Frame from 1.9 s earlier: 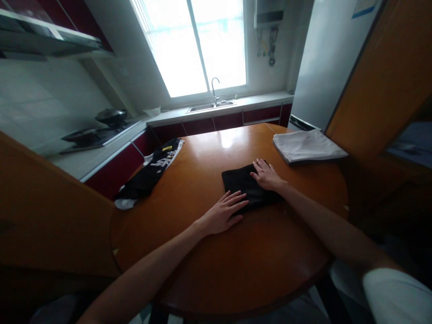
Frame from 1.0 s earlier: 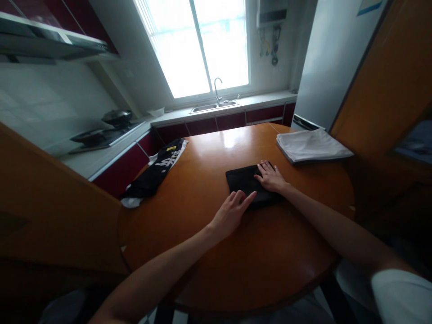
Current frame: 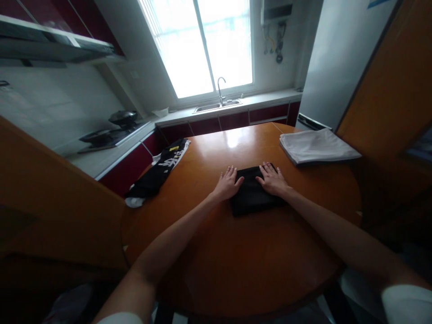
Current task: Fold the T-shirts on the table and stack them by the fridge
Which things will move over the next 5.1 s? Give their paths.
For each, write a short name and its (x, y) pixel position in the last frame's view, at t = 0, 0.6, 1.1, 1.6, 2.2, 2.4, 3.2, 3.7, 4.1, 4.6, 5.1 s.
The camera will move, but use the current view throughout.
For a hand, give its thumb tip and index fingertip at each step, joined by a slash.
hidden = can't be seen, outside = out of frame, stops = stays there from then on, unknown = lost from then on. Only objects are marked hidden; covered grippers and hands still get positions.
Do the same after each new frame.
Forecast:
plain black folded T-shirt: (253, 191) (253, 191) (253, 191) (253, 191) (256, 184) (255, 183) (275, 165) (301, 115) (305, 130) (309, 137) (311, 138)
left hand: (244, 179)/(239, 169) (261, 195)/(255, 176) (277, 222)/(284, 200) (266, 192)/(273, 183) (269, 203)/(274, 191) (268, 201)/(274, 192) (239, 171)/(241, 175) (240, 172)/(241, 177) stops

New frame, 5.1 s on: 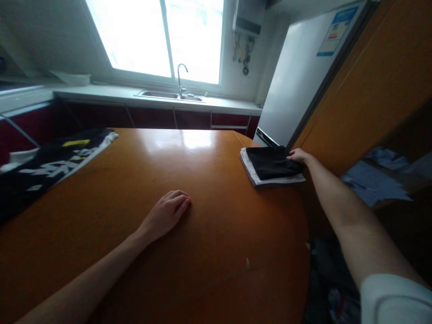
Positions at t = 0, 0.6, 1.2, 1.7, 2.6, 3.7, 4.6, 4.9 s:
black T-shirt with white LIFE print: (46, 169) (46, 169) (46, 169) (46, 169) (46, 169) (42, 181) (101, 188) (118, 185)
left hand: (190, 201)/(191, 205) (191, 201)/(192, 205) (192, 201)/(193, 204) (191, 200)/(193, 204) (190, 202)/(190, 199) (18, 208)/(13, 200) (162, 195)/(166, 195) (76, 189)/(96, 179)
right hand: (282, 159)/(285, 156) (282, 153)/(286, 148) (282, 153)/(284, 151) (246, 158)/(240, 156) (199, 193)/(198, 186) (199, 193)/(199, 186) (199, 193)/(198, 186) (173, 208)/(167, 198)

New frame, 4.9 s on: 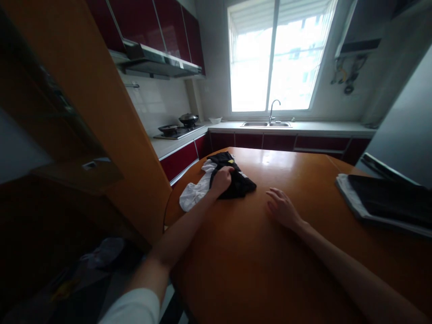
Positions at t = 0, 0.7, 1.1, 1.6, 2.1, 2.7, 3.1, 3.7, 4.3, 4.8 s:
black T-shirt with white LIFE print: (233, 178) (242, 179) (282, 182) (279, 180) (280, 180) (280, 176) (280, 174) (275, 177) (270, 180) (276, 186)
crumpled white T-shirt: (198, 188) (200, 184) (203, 183) (208, 176) (204, 168) (203, 172) stops
left hand: (229, 173)/(235, 171) (220, 183)/(219, 176) (218, 182)/(216, 177) (234, 173)/(235, 172) (220, 164)/(217, 162) (246, 174)/(248, 167) (252, 185)/(249, 185) unknown
right hand: (270, 202)/(266, 194) (259, 193)/(261, 192) (325, 193)/(324, 192) (317, 192)/(314, 186) (315, 199)/(311, 195) (313, 183)/(311, 181) (298, 180)/(295, 180) (286, 195)/(282, 194) (302, 199)/(305, 210) (296, 212)/(293, 198)

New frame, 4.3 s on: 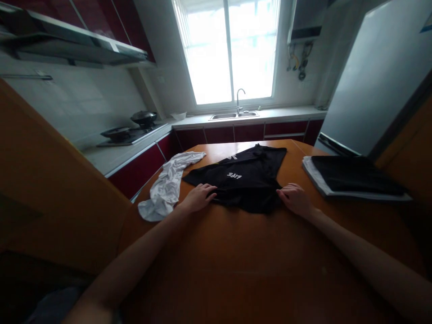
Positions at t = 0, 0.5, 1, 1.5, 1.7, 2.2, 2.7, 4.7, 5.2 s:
black T-shirt with white LIFE print: (243, 176) (250, 181) (252, 183) (252, 189) (252, 189) (251, 189) (254, 189) (250, 207) (250, 202)
left hand: (215, 193)/(217, 188) (210, 193)/(214, 185) (217, 223)/(225, 215) (212, 210)/(214, 205) (206, 205)/(206, 204) (206, 202)/(207, 202) (225, 229)/(233, 205) (219, 156)/(218, 153) (221, 152)/(218, 151)
right hand: (276, 191)/(280, 200) (272, 204)/(268, 190) (273, 225)/(274, 221) (290, 200)/(290, 203) (292, 193)/(289, 188) (288, 198)/(284, 190) (267, 230)/(260, 206) (277, 152)/(278, 151) (278, 147)/(279, 146)

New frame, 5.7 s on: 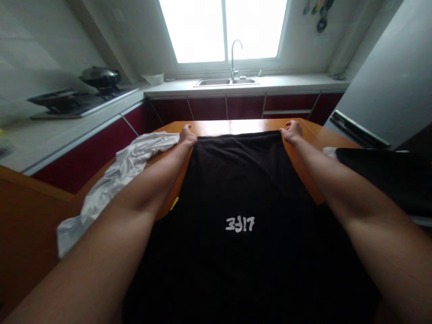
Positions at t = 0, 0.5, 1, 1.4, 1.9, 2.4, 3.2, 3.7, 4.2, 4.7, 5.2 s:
black T-shirt with white LIFE print: (240, 212) (240, 206) (240, 206) (240, 206) (240, 207) (240, 201) (246, 223) (245, 228) stops
left hand: (198, 134)/(196, 125) (219, 142)/(214, 136) (230, 168)/(228, 154) (232, 237)/(238, 209) (170, 208)/(171, 200) (163, 204)/(159, 202) (213, 284)/(224, 249) outside outside (243, 236)/(249, 208) (241, 176)/(240, 162)
right hand: (282, 127)/(284, 124) (259, 141)/(266, 136) (253, 158)/(254, 148) (258, 225)/(251, 200) (296, 223)/(286, 202) (315, 210)/(312, 196) (297, 278)/(289, 239) outside outside (251, 249)/(245, 217) (247, 176)/(249, 163)

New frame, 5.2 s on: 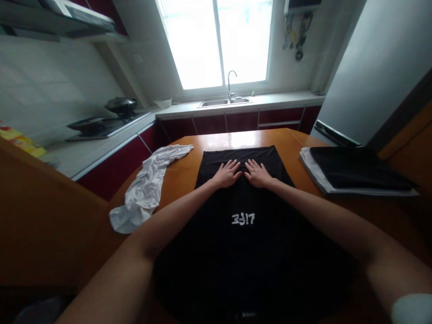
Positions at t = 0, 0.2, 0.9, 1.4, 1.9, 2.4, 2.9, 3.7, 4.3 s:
left hand: (240, 174)/(239, 164) (237, 165)/(234, 158) (236, 157)/(234, 151) (238, 159)/(236, 152) (247, 210)/(248, 189) (238, 321)/(254, 276) (234, 237)/(230, 213) (233, 234)/(229, 212) (201, 218)/(199, 201)
right hand: (244, 174)/(246, 164) (249, 165)/(253, 158) (252, 153)/(255, 147) (252, 153)/(254, 147) (246, 200)/(244, 185) (258, 297)/(246, 258) (241, 235)/(238, 214) (263, 230)/(264, 208) (233, 236)/(230, 213)

